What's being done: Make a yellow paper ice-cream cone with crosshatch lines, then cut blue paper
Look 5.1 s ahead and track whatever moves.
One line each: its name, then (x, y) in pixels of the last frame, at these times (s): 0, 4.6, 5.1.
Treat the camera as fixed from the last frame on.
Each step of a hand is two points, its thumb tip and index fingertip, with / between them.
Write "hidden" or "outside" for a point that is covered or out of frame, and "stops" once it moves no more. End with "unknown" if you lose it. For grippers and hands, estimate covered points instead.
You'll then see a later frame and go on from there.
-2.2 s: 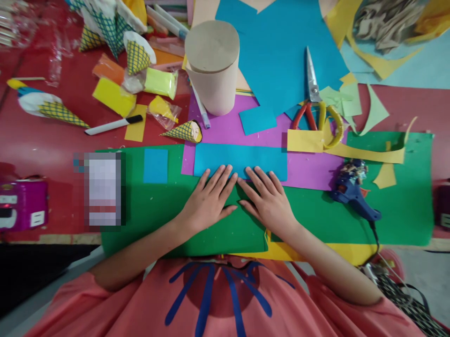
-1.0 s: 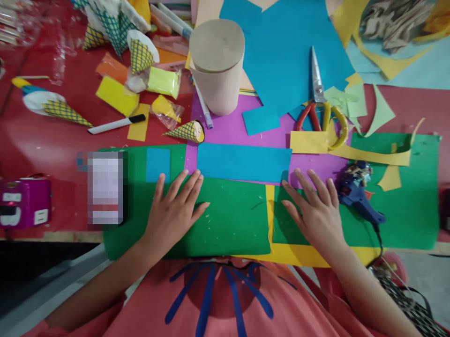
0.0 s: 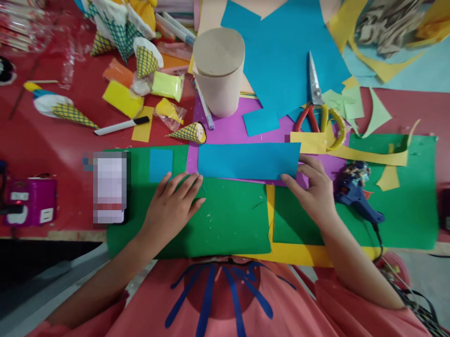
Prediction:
blue paper strip: (248, 161) (180, 143) (186, 145)
scissors with red and yellow handles: (316, 99) (289, 208) (288, 209)
left hand: (202, 199)/(207, 176) (178, 162)/(172, 143) (181, 163)/(180, 147)
right hand: (284, 175)/(289, 175) (295, 222)/(277, 199) unknown

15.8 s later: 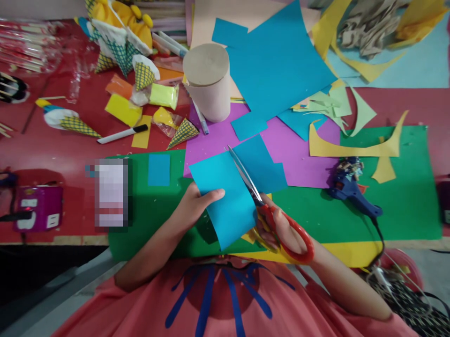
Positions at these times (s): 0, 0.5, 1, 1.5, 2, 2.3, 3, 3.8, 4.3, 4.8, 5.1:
blue paper strip: (225, 197) (225, 197) (225, 187) (226, 165) (227, 167) (226, 161) (213, 148) (253, 167) (255, 167) (257, 166) (258, 165)
scissors with red and yellow handles: (260, 202) (261, 201) (300, 101) (281, 106) (269, 109) (262, 114) (256, 112) stops
blue paper offcut: (263, 164) (264, 166) (281, 97) (303, 95) (324, 93) (317, 91) stops
left hand: (226, 189)/(225, 182) (224, 188)/(224, 182) (222, 176)/(220, 163) (220, 155)/(220, 151) (214, 154)/(217, 157) (208, 150)/(212, 158) (193, 146)/(203, 141) (218, 168)/(224, 166) (216, 166)/(222, 163) (222, 170)/(225, 167) (226, 168)/(228, 165)
right hand: (272, 207)/(259, 216) (270, 202)/(260, 212) (328, 79)/(285, 107) unknown

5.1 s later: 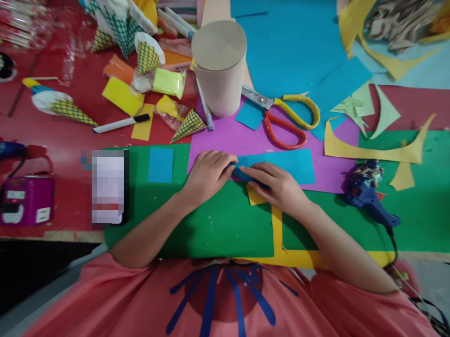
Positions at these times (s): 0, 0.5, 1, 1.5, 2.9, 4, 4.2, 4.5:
blue paper strip: (271, 166) (267, 168) (262, 172) (264, 169) stops
left hand: (234, 167)/(236, 163) (243, 190)/(247, 169) (235, 184)/(238, 161) (235, 188)/(241, 166) (233, 185)/(241, 163) (234, 184)/(242, 162) (232, 185)/(238, 164) (229, 185)/(236, 165)
right hand: (253, 183)/(240, 169) (256, 177)/(249, 169) (251, 185)/(248, 166) (250, 186)/(243, 164) (249, 186)/(248, 161) stops

